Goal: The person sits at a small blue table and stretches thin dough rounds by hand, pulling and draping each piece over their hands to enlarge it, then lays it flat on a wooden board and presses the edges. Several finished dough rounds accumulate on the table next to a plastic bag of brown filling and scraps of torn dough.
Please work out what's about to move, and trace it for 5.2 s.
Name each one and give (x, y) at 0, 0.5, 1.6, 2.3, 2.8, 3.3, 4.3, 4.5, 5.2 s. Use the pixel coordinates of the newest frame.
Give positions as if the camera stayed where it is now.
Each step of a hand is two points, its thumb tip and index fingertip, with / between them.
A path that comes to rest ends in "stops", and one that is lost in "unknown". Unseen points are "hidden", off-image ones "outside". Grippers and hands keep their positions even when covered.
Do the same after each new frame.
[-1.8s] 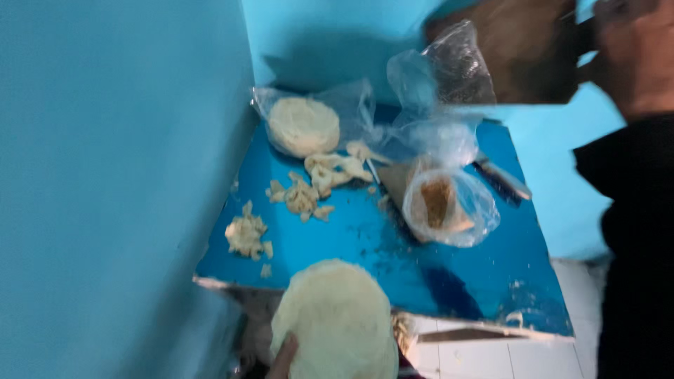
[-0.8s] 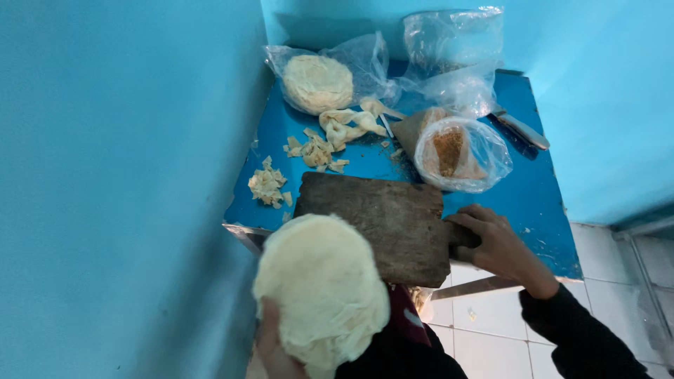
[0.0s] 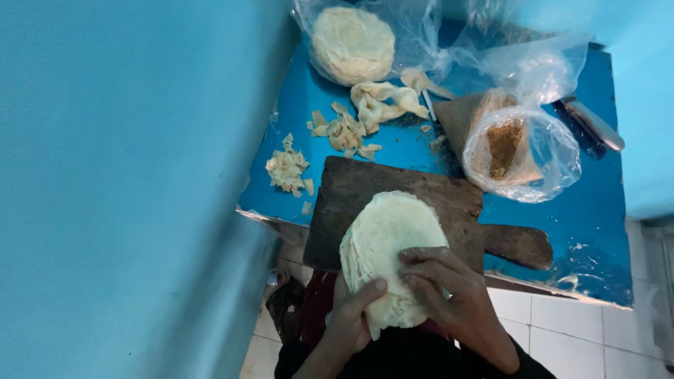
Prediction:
thick stack of dough rounds: (394, 256) (395, 258) (394, 263) (324, 152) (325, 159) stops
thin stack of dough rounds: hidden hidden (480, 271) (469, 232) (405, 241) (400, 215) (383, 234) (389, 231) (377, 244)
left hand: (381, 284)/(386, 251) (369, 289)/(376, 259) (354, 268)/(384, 252) (325, 150)/(293, 134) (366, 215)/(394, 212) (394, 258)/(391, 219) (368, 235)/(365, 232) (378, 246)/(371, 237) (360, 245)/(366, 230)
right hand: (409, 285)/(405, 272) (398, 302)/(402, 279) (502, 237)/(512, 231) (508, 212)/(518, 202) (418, 209)/(420, 191) (409, 235)/(408, 223) (404, 245)/(399, 231) (399, 248)/(401, 235) (426, 238)/(427, 223)

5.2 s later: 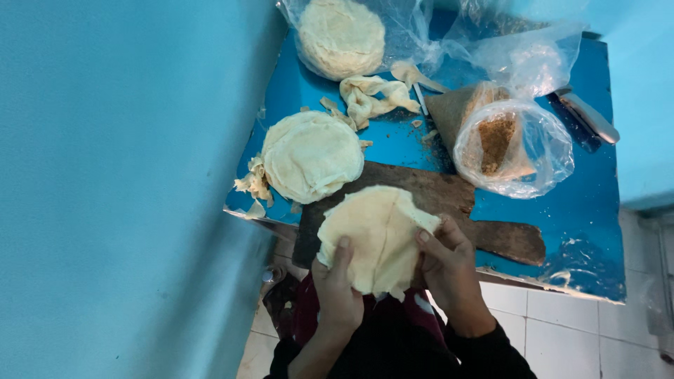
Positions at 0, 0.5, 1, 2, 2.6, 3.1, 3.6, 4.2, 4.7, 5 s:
thin stack of dough rounds: (369, 240) (328, 231) (231, 232) (366, 212) (386, 208) (392, 225) (375, 225) (334, 219) (312, 152) hidden
lacy dough round with holes: hidden (449, 237) (389, 224) (395, 213) stops
thin dough round: hidden hidden hidden hidden hidden hidden hidden (463, 229) (482, 218) (415, 227)
left hand: (351, 242)/(358, 227) (298, 234)/(302, 216) (198, 268)/(195, 225) (324, 229)/(360, 205) (379, 240)/(389, 220) (378, 244)/(375, 211) (355, 236)/(370, 225) (295, 221)/(303, 200) (306, 169)/(254, 149) (399, 234)/(405, 202)
right hand: (418, 234)/(420, 219) (475, 220)/(479, 208) (423, 199)/(417, 186) (375, 273)/(380, 242) (411, 244)/(408, 238) (422, 217)/(422, 215) (438, 215)/(437, 204) (510, 208)/(508, 194) (524, 197)/(495, 176) (434, 223)/(425, 194)

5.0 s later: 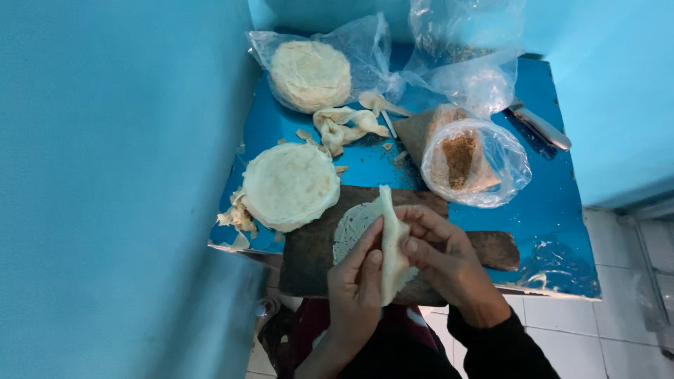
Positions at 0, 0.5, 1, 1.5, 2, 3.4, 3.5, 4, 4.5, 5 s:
thin dough round: (393, 245) (391, 242) (395, 258) (406, 288) (413, 279) (397, 261) (398, 261) (408, 290) (417, 272) (419, 252)
left hand: (377, 253)/(380, 222) (390, 260)/(384, 247) (382, 258)/(384, 254) (393, 263)/(396, 257) (393, 265)/(386, 254) (394, 271)/(397, 272) (393, 269)/(396, 269) (379, 255)/(407, 242) (360, 248)/(393, 254) (397, 293)/(389, 231)
right hand: (410, 240)/(400, 212) (411, 267)/(405, 227) (411, 277)/(404, 232) (439, 295)/(420, 252) (435, 275)/(430, 272) (424, 275)/(416, 267) (424, 273)/(416, 265) (437, 237)/(432, 210) (451, 249)/(434, 242) (467, 219)/(449, 209)

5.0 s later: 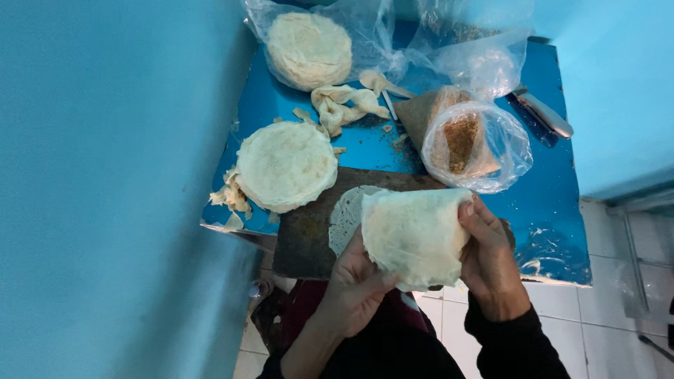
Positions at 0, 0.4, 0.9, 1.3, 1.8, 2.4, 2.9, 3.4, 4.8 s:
thin dough round: (415, 237) (398, 234) (399, 237) (398, 236) (397, 232) (396, 231) (397, 234) (404, 255) (380, 247)
left hand: (392, 276)/(386, 215) (399, 263)/(391, 227) (394, 251)/(401, 253) (396, 254)/(405, 249) (400, 255)/(407, 246) (397, 251)/(402, 244) (382, 248)/(390, 242) (376, 234)/(378, 234) (355, 239)/(348, 229)
right hand: (465, 205)/(447, 194) (419, 276)/(433, 254) (422, 267)/(426, 260) (418, 266)/(420, 257) (415, 264)/(418, 250) (418, 259)/(418, 246) (421, 246)/(425, 236) (442, 233)/(448, 225) (402, 218)/(399, 205)

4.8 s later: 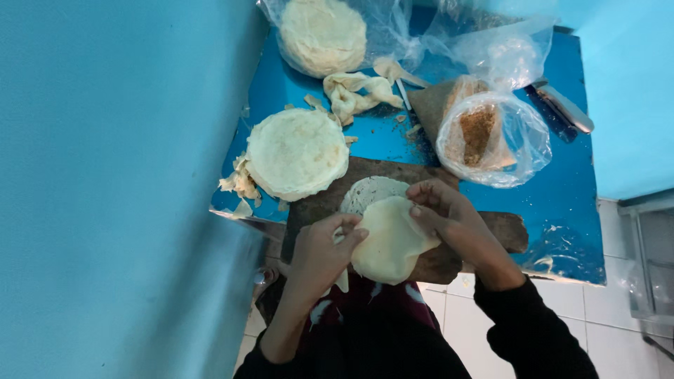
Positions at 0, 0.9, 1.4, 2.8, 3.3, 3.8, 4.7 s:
thin dough round: (390, 239) (380, 224) (377, 225) (377, 224) (380, 194) (380, 194) hidden
thin dough round: (340, 276) hidden hidden (363, 280) (389, 262) (402, 229) (379, 221)
left hand: (363, 230)/(357, 220) (345, 207)/(336, 198) (367, 266)/(365, 264) (372, 253)/(371, 235) (383, 247)/(380, 205) (377, 215)/(377, 204) (359, 259)/(360, 252)
right hand: (413, 211)/(409, 197) (409, 205)/(408, 185) (421, 230)/(418, 218) (408, 193)/(409, 182) (408, 257)/(402, 242) (429, 210)/(427, 210) (412, 258)/(407, 250)

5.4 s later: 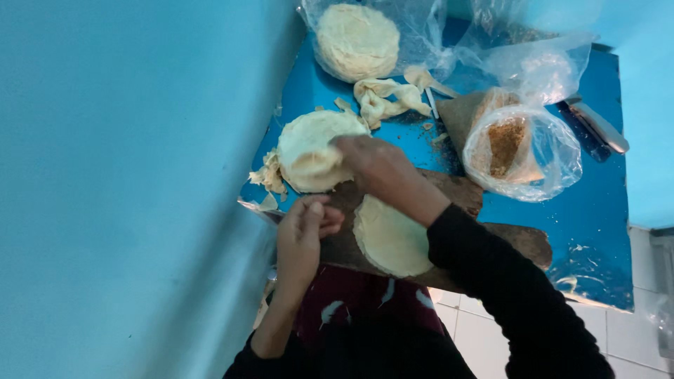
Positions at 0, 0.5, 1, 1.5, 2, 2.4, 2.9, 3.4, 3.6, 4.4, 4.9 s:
thin stack of dough rounds: (321, 147) (351, 159) (397, 179) (412, 184) (414, 182) (414, 181) (405, 204) (407, 209) (406, 210) (411, 212) (415, 221)
left hand: (318, 201)/(328, 197) (313, 180)/(338, 159) (369, 204)/(395, 188) (394, 216)/(407, 193) (399, 219)/(404, 188) (402, 219)/(406, 187) (383, 214)/(394, 196) (391, 220)/(394, 199) (400, 214)/(406, 199) (424, 229)/(406, 195) (387, 209)/(399, 201)
right hand: (350, 161)/(334, 139) (370, 219)/(365, 179) (405, 230)/(411, 213) (416, 224)/(429, 210) (417, 223)/(425, 212) (420, 221)/(426, 208) (431, 217)/(430, 210) (435, 209)/(440, 201) (426, 215)/(429, 206) (431, 212)/(438, 209) (434, 206)/(439, 186)

